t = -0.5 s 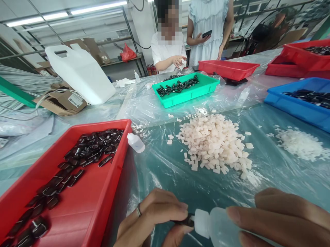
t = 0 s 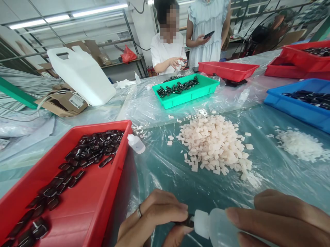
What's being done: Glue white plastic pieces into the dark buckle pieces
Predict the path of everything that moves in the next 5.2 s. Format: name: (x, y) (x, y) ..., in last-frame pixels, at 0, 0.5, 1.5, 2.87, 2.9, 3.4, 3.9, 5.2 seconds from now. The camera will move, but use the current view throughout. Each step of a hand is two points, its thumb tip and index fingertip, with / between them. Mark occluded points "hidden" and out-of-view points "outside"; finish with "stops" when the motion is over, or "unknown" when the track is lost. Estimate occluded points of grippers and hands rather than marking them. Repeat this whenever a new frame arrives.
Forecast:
translucent glue squeeze bottle: hidden (251, 193) (190, 217) stops
dark buckle piece: hidden (176, 223) (153, 206) (154, 218) (154, 219) (146, 233) (146, 205) (148, 228)

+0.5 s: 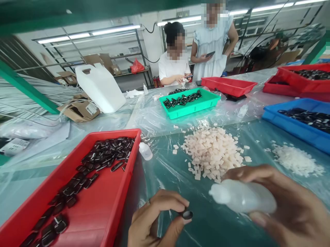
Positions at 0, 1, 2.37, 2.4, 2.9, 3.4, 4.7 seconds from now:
translucent glue squeeze bottle: (244, 197) (194, 219) stops
dark buckle piece: (186, 215) (168, 202) (169, 211) (169, 211) (165, 219) (163, 200) (163, 220)
left hand: (188, 211)/(184, 213) (175, 206)/(170, 204) (176, 215)/(176, 215) (176, 215)/(176, 217) (178, 218)/(173, 219) (173, 203)/(168, 183) (164, 198)/(166, 219)
right hand: (242, 204)/(239, 183) (219, 182)/(220, 177) (179, 208)/(176, 209) (179, 209)/(176, 211) (178, 227)/(171, 230) (216, 173)/(211, 161) (201, 159)/(203, 163)

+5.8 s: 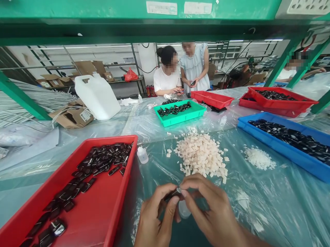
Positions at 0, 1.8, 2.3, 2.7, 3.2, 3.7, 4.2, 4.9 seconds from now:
translucent glue squeeze bottle: (184, 209) (184, 209) (184, 209) (184, 211) (196, 173) (197, 182) (198, 186) (206, 190)
dark buckle piece: hidden hidden hidden hidden (173, 183) (168, 184) (169, 187) (176, 191)
right hand: (185, 191)/(179, 193) outside (213, 212)/(204, 192) (190, 224)/(183, 210) (197, 182)/(190, 169) (199, 187)/(191, 179) (197, 192)/(192, 180) (204, 194)/(197, 180)

